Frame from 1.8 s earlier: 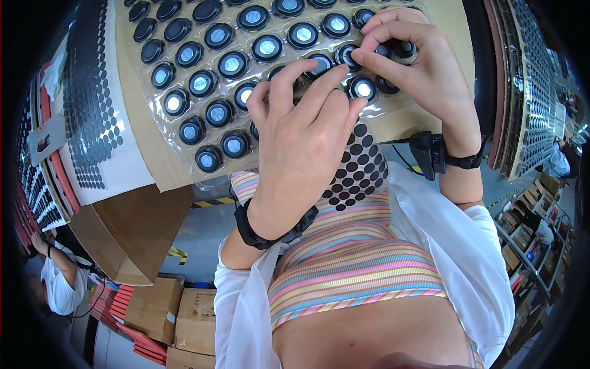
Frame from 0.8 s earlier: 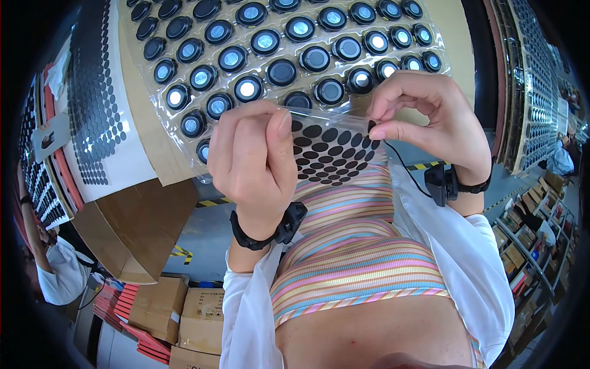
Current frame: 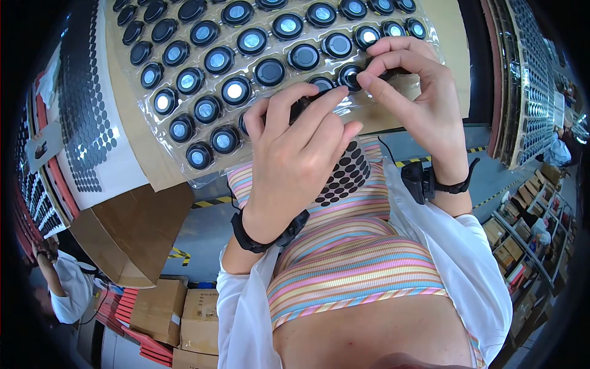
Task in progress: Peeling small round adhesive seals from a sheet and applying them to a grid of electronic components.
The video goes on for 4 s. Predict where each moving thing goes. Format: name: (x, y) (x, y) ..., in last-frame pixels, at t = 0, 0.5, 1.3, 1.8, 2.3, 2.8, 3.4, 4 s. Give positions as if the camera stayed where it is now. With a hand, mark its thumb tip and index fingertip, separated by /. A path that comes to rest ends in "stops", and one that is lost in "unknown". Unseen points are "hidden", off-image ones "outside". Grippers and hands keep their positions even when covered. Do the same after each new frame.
clear sheet of black round seals: (339, 172) (337, 171) (294, 172) (280, 158) (347, 145) (344, 141) (334, 134) (337, 158)
black round seal: hidden hidden (351, 147) (340, 72) (327, 16) (324, 13) (320, 10) (320, 10)
left hand: (348, 128)/(325, 133) (347, 127)/(326, 131) (225, 162)/(233, 165) (224, 125)/(226, 135) (339, 63)/(315, 67) (334, 62)/(311, 63) (306, 90)/(290, 98) (331, 110)/(306, 113)
right hand: (367, 85)/(371, 72) (363, 81)/(372, 70) (355, 158)/(355, 136) (363, 137)/(373, 122) (341, 12)/(346, 5) (333, 15)/(339, 10) (338, 123)/(333, 84) (346, 125)/(341, 111)

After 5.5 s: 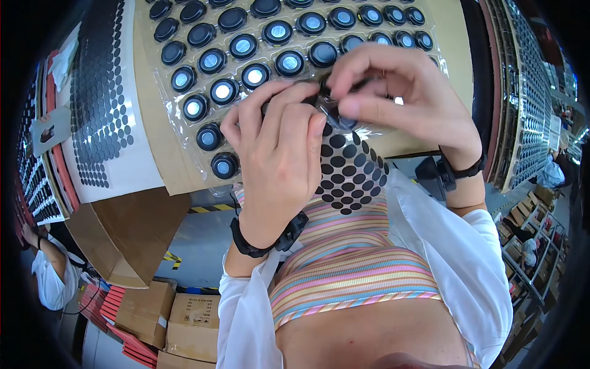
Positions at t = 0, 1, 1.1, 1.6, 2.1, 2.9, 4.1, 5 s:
clear sheet of black round seals: (348, 168) (334, 174) (334, 173) (335, 172) (326, 175) (310, 193) (305, 193) (302, 207)
black round seal: hidden hidden hidden hidden (328, 147) (295, 103) (302, 94) (302, 94)
black round seal: hidden hidden hidden hidden hidden hidden (315, 170) (294, 137)
left hand: (320, 116)/(309, 111) (300, 120)/(287, 122) (301, 117)/(288, 119) (304, 114)/(290, 115) (284, 130)/(276, 132) (281, 158)/(271, 167) (261, 177)/(258, 172) (264, 179)/(258, 188)
right hand: (344, 101)/(339, 83) (311, 65)/(318, 56) (307, 61)/(312, 54) (300, 62)/(307, 54) (336, 148)/(331, 132) (300, 107)/(305, 97) (322, 173)/(320, 157) (307, 135)/(312, 123)

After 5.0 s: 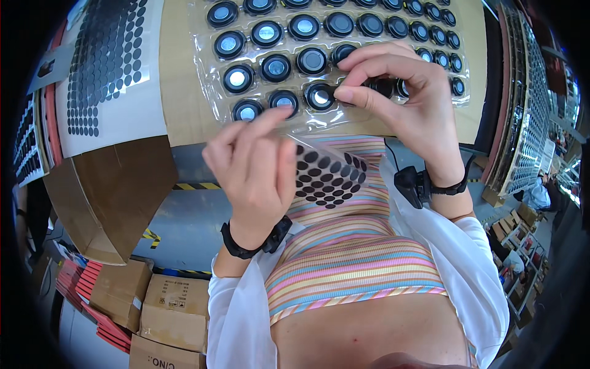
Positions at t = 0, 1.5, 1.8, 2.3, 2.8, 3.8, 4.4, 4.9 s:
clear sheet of black round seals: (326, 173) (313, 173) (307, 173) (312, 177) (313, 175) (280, 174) (282, 183) (276, 181)
black round seal: (334, 94) (320, 95) (320, 95) hidden hidden hidden hidden hidden
black round seal: hidden (340, 153) (321, 135) (285, 104) stops
black round seal: hidden hidden hidden hidden hidden (314, 154) (274, 131) (243, 115)
left hand: (289, 137)/(279, 147) (271, 156)/(265, 156) (253, 152)/(253, 149) (291, 152)/(275, 161) (292, 147)/(276, 155) (218, 174)/(223, 168) (251, 152)/(240, 165) (257, 154)/(245, 162)
right hand: (344, 97)/(351, 85) (341, 159)/(346, 142) (343, 166)/(350, 152) (302, 106)/(308, 92) (302, 102)/(307, 90) (325, 160)/(324, 136) (278, 119)/(281, 103) (272, 112)/(273, 99)

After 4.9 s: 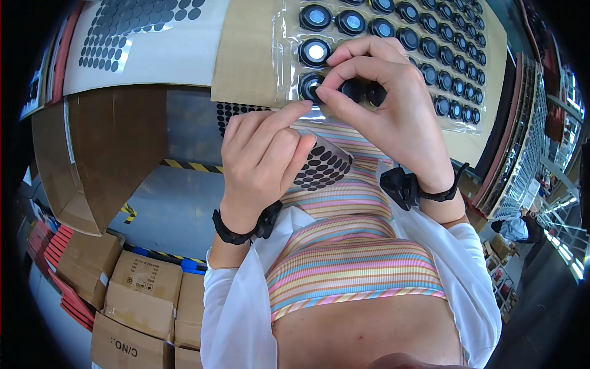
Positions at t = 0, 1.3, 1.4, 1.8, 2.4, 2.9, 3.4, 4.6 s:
clear sheet of black round seals: (321, 163) (305, 151) (306, 143) (344, 159) (347, 154) (319, 134) (313, 137) (322, 154)
black round seal: hidden (354, 141) (363, 141) (352, 57) stops
black round seal: hidden hidden hidden hidden hidden hidden (350, 129) (316, 53)
left hand: (308, 133)/(289, 138) (237, 116)/(242, 108) (235, 96)/(246, 92) (339, 117)/(320, 120) (341, 106)/(323, 107) (247, 87)/(247, 98) (227, 120)/(239, 114) (307, 99)/(290, 109)
right hand: (332, 95)/(336, 83) (362, 145)/(369, 135) (373, 145)/(375, 132) (367, 64)/(372, 51) (362, 59)/(368, 46) (370, 147)/(377, 116) (358, 137)/(363, 118) (325, 55)/(333, 44)

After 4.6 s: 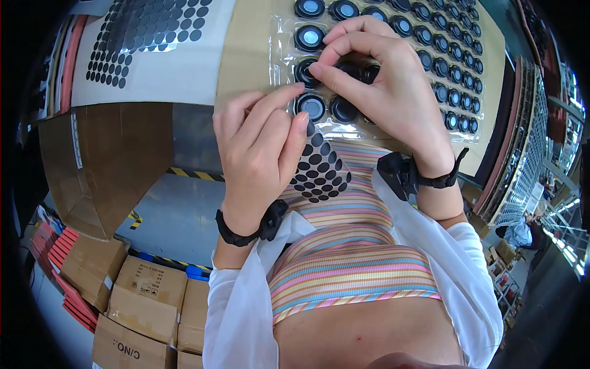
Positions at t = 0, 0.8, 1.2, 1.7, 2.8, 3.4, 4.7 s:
clear sheet of black round seals: (318, 169) (324, 165) (341, 170) (338, 148) (346, 146) (357, 162) (325, 146)
black round seal: hidden (318, 139) hidden hidden (347, 38) stops
black round seal: hidden hidden hidden hidden hidden (353, 120) (311, 36)
left hand: (303, 117)/(287, 126) (290, 110)/(282, 126) (340, 131)/(317, 150) (305, 81)/(294, 97) (322, 78)/(312, 83) (351, 109)/(323, 117) (292, 70)/(292, 67)
right hand: (319, 74)/(326, 62) (329, 148)/(332, 130) (352, 149)/(357, 134) (367, 80)/(376, 66) (354, 80)/(357, 69) (361, 124)/(362, 113) (321, 30)/(331, 17)

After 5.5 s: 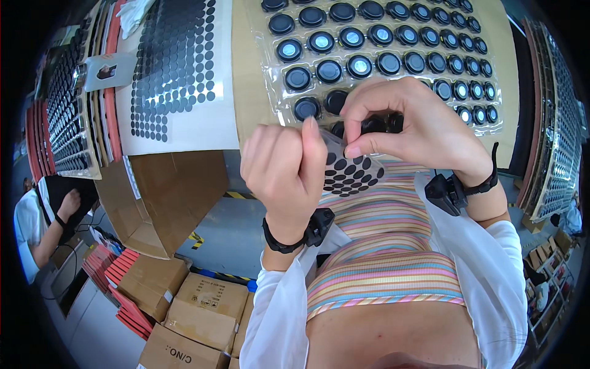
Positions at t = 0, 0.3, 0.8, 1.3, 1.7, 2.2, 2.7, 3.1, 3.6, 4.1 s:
clear sheet of black round seals: (348, 169) (342, 156) (357, 147) (350, 146) (335, 142) (322, 138) (336, 153) (336, 151) (330, 149) (357, 149)
black round seal: (346, 141) (337, 102) (319, 41) stops
black round seal: hidden hidden hidden hidden (344, 123) (314, 81) (289, 50) stops
black round seal: hidden hidden hidden hidden hidden hidden hidden hidden (351, 133) (388, 137)
left hand: (309, 124)/(303, 150) (296, 79)/(295, 94) (328, 74)/(316, 76) (310, 76)/(305, 85) (263, 95)/(275, 111) (261, 89)/(270, 101) (290, 84)/(289, 95) (291, 80)/(289, 94) (258, 105)/(272, 125) (292, 95)/(297, 101)
right hand: (355, 155)/(358, 139) (347, 69)/(350, 56) (330, 40)/(335, 37) (342, 48)/(341, 39) (350, 133)/(355, 111) (346, 111)/(355, 99) (295, 41)/(304, 39) (297, 40)/(303, 35) (358, 138)/(363, 120) (390, 154)/(399, 140)

